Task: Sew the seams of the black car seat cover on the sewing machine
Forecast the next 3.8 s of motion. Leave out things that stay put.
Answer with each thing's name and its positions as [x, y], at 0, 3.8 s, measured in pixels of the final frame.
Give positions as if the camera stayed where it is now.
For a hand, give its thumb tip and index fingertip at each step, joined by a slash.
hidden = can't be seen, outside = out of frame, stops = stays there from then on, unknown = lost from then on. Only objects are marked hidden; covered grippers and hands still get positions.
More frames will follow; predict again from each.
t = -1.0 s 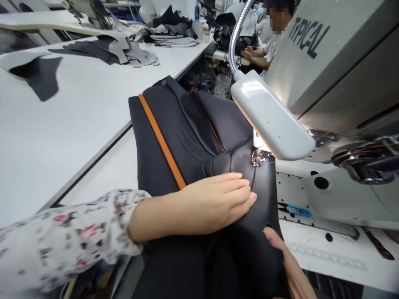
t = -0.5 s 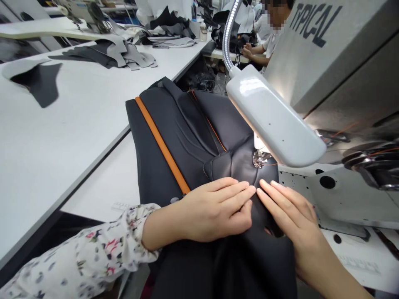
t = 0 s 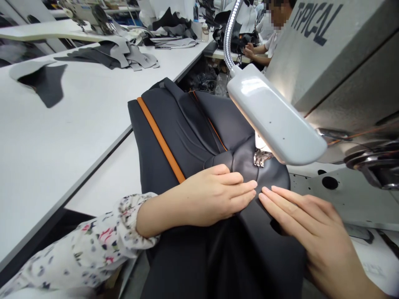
left hand: [243, 205]/[254, 195] [239, 170]/[243, 158]
right hand: [293, 222]/[261, 199] [244, 128]/[254, 116]

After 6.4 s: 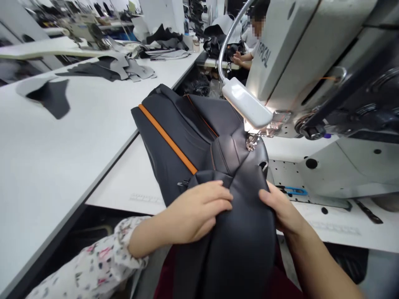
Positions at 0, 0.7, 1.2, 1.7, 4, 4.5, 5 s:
black car seat cover with orange stripe: [209, 170] [213, 161] [217, 167] [217, 167] [215, 151] [216, 150] [207, 146]
left hand: [215, 209]/[231, 207] [233, 192]/[245, 183] [239, 200]/[237, 201] [243, 199]/[240, 200] [247, 165]/[248, 173] [248, 163]/[251, 170] [244, 166]/[259, 167]
right hand: [255, 190]/[241, 178] [268, 196]/[249, 189] [270, 183]/[261, 160] [280, 163]/[261, 149] unknown

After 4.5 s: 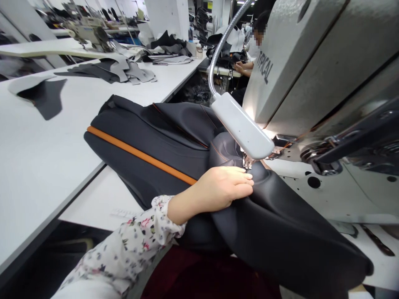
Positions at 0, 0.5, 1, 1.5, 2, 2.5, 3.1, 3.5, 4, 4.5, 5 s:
black car seat cover with orange stripe: [209, 168] [197, 165] [195, 165] [204, 172] [202, 169] [203, 165] [198, 160] [193, 158] [191, 165] [186, 161] [187, 165]
left hand: [245, 187]/[248, 195] [239, 193]/[258, 196] [232, 207]/[240, 217] [238, 207]/[229, 210] [234, 202]/[233, 203] [223, 196]/[242, 196] [228, 181]/[245, 186] [229, 176]/[246, 184] [229, 217]/[223, 210] [235, 216]/[236, 200] [235, 200]/[238, 200]

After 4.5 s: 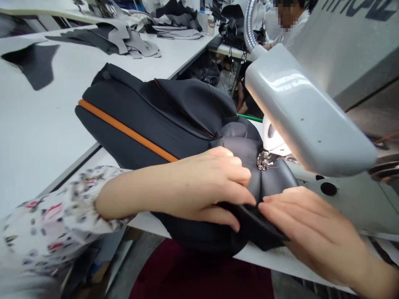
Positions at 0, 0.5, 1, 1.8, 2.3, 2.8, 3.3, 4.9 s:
black car seat cover with orange stripe: [190, 154] [191, 158] [189, 154] [186, 144] [187, 148] [198, 155] [201, 176] [211, 183]
left hand: [247, 231]/[249, 208] [246, 208]/[248, 207] unknown
right hand: [278, 222]/[256, 212] [289, 235]/[266, 221] [285, 221]/[272, 208] [283, 207]/[269, 199] [287, 204]/[266, 196] [312, 191]/[299, 182] [272, 190]/[266, 180] [266, 169]/[257, 166]

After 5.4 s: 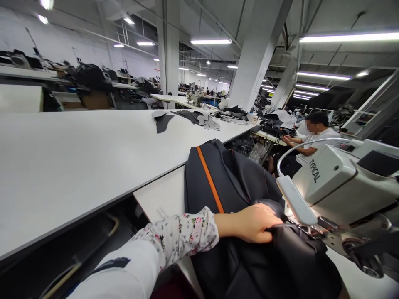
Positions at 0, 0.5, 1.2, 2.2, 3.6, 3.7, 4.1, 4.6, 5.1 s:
black car seat cover with orange stripe: [246, 220] [242, 215] [244, 210] [249, 217] [218, 235] [217, 234] [221, 225] [224, 223] [221, 234]
left hand: [275, 240]/[273, 238] [285, 255]/[277, 254] [280, 246]/[276, 254] [291, 247]/[281, 248] [279, 249]/[274, 249] [281, 246]/[274, 247] [279, 243]/[281, 245] [277, 247]/[284, 248] [283, 254]/[282, 249]

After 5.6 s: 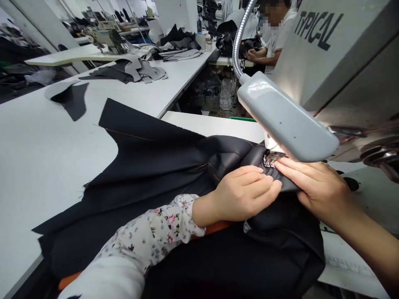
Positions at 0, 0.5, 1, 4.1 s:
black car seat cover with orange stripe: [193, 195] [194, 196] [182, 202] [195, 202]
left hand: [274, 190]/[279, 187] [286, 191]/[289, 181] [264, 203]/[271, 176] [279, 207]/[278, 186]
right hand: [303, 179]/[275, 164] [299, 169]/[277, 161] [253, 229]/[250, 235] unknown

